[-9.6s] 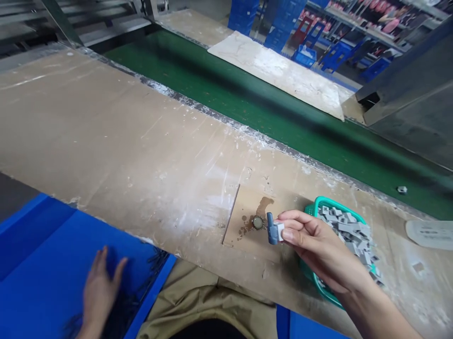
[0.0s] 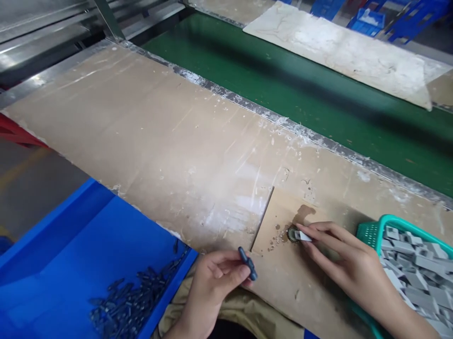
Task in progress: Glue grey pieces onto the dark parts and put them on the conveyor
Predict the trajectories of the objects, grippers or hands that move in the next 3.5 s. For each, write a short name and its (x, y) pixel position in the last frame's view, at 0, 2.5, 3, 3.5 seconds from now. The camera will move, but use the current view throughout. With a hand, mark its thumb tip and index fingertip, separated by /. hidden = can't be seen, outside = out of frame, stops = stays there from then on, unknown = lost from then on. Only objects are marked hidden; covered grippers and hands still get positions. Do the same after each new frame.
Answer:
dark blue plastic part: (248, 264) outside stops
small grey piece: (302, 235) outside stops
right hand: (310, 243)/(298, 230) (400, 230)/(387, 230) (395, 242)/(374, 232) (353, 251)/(340, 235)

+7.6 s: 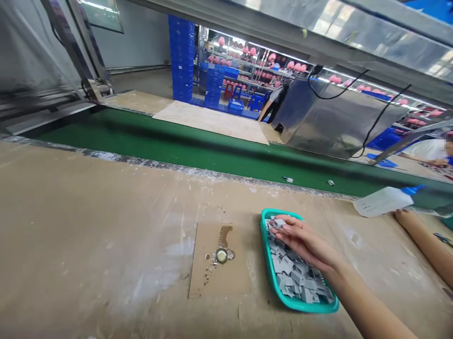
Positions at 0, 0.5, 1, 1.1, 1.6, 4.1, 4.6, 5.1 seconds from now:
dark blue plastic part: hidden hidden (175, 315) (179, 309) (199, 304) (254, 177) stops
small grey piece: (277, 223) (244, 240) (220, 244) (219, 248) (199, 264) (256, 177) stops
small grey piece: hidden hidden hidden hidden hidden hidden (275, 227) (224, 254)
right hand: (282, 226)/(276, 220) (255, 232)/(254, 236) (238, 245)/(236, 235) (238, 247)/(236, 241) (230, 259)/(226, 254) (285, 228)/(274, 223) (278, 228)/(277, 228) (247, 240)/(243, 240)

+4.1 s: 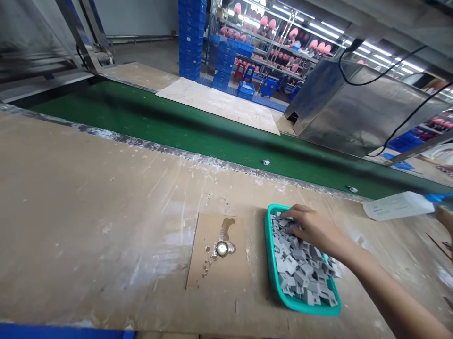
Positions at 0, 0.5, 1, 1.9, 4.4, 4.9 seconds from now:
dark blue plastic part: hidden hidden outside (181, 301) (286, 174) (286, 174)
small grey piece: hidden (287, 227) (243, 253) (208, 262) (289, 178) (289, 178)
right hand: (291, 226)/(280, 220) (285, 226)/(283, 225) (253, 238)/(247, 237) (229, 254)/(225, 244) (317, 243)/(309, 239) (295, 261)/(296, 263)

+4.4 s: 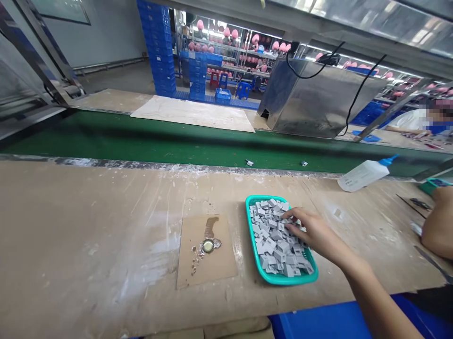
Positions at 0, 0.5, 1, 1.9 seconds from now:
small grey piece: hidden (258, 241) (213, 242) (207, 265)
right hand: (288, 222)/(282, 221) (261, 240)/(266, 242) (214, 243)/(207, 243) (205, 271)/(209, 264)

